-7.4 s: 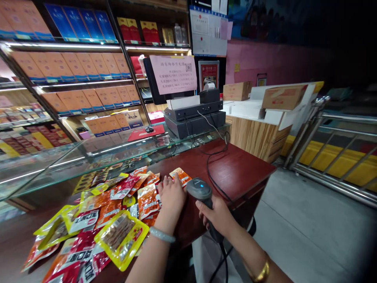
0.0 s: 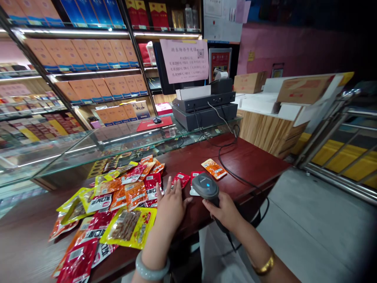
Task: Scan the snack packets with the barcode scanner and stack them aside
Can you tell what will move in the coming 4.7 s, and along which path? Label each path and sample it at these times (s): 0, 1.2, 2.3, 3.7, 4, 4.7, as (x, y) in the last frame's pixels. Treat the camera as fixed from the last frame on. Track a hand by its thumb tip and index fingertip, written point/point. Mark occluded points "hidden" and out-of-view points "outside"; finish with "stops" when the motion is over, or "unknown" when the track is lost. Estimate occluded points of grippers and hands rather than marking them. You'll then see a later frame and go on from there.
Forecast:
gray barcode scanner: (206, 189) (214, 186) (166, 227) (158, 209) (191, 196) (175, 219)
red and white snack packet: (180, 181) (189, 179) (206, 166) (206, 166) (206, 166) hidden
large yellow snack packet: (129, 226) (129, 226) (129, 226) (137, 207) (185, 173) (194, 164)
left hand: (182, 195)/(182, 182) (189, 186)/(183, 178) (117, 243)/(101, 240) (123, 200)/(120, 202) (175, 170)/(169, 175) (71, 276)/(58, 282)
right hand: (200, 201)/(202, 201) (209, 196)/(215, 206) (158, 252)/(158, 247) (146, 230)/(149, 225) (183, 210)/(187, 214) (166, 240)/(168, 236)

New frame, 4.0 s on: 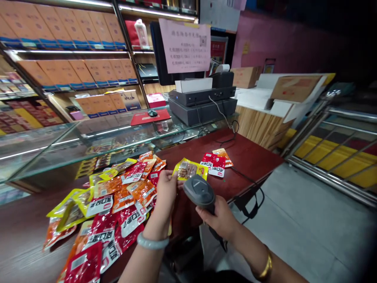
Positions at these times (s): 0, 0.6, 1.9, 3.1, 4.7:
gray barcode scanner: (199, 193) (185, 217) (203, 195) (194, 211) (211, 183)
large yellow snack packet: (190, 171) (195, 161) stops
red and white snack packet: (84, 264) (84, 264) hidden (212, 154) (212, 154)
orange snack packet: (155, 226) (155, 226) (155, 226) (173, 213) (199, 155)
left hand: (179, 168)/(173, 173) outside unknown
right hand: (193, 208)/(196, 212) (178, 238)/(179, 233) (197, 210)/(202, 213) (190, 229)/(188, 223) (206, 194)/(214, 202)

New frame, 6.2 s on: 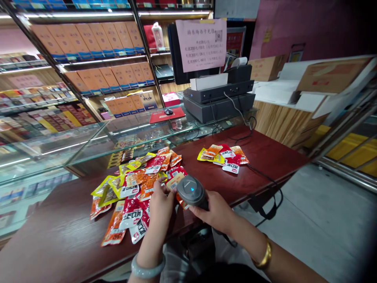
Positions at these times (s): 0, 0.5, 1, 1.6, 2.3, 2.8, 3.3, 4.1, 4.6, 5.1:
gray barcode scanner: (193, 193) (200, 189) (225, 173) (215, 183) (218, 182) (224, 176) (229, 177) (213, 187) (214, 187) (223, 181)
orange snack packet: (176, 186) (182, 177) (224, 155) stops
red and white snack packet: (177, 171) (177, 171) (177, 171) (192, 183) (196, 173) (207, 163) (229, 138) stops
red and white snack packet: hidden hidden hidden hidden (169, 193) (169, 193) (169, 193) (183, 188) (191, 180) (206, 167)
left hand: (173, 188)/(167, 179) (181, 178)/(171, 171) (205, 169)/(201, 156) (192, 192)/(183, 180) (187, 179)/(186, 178) (201, 167)/(197, 169) (199, 176)/(199, 168) (175, 196)/(172, 191) (194, 184)/(189, 187) unknown
right hand: (187, 209)/(185, 202) (195, 206)/(192, 200) (216, 183)/(225, 191) (211, 195)/(214, 197) (212, 195)/(219, 200) (217, 186)/(223, 191) (222, 187)/(228, 193) (209, 202)/(209, 199) (209, 203)/(206, 200) (217, 193)/(218, 192)

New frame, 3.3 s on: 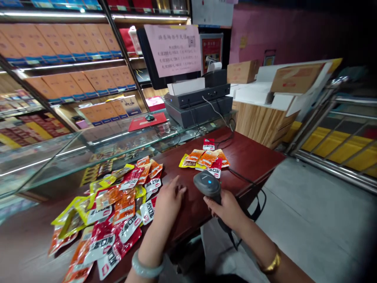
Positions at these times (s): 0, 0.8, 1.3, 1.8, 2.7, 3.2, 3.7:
gray barcode scanner: (208, 186) (193, 199) (192, 199) (202, 190) (192, 200) (196, 199) (195, 199)
red and white snack packet: (150, 209) (164, 202) (169, 194) (185, 177) (208, 153) stops
red and white snack packet: (153, 186) (153, 186) (153, 186) (153, 186) (161, 190) (165, 192) (173, 190)
left hand: (181, 186)/(180, 177) (155, 212)/(152, 206) (173, 197)/(169, 200) unknown
right hand: (201, 198)/(208, 203) (187, 216)/(189, 212) (186, 218)/(185, 214) (195, 205)/(197, 203) (187, 216)/(187, 213) (190, 215)/(190, 210) (190, 217)/(190, 211)

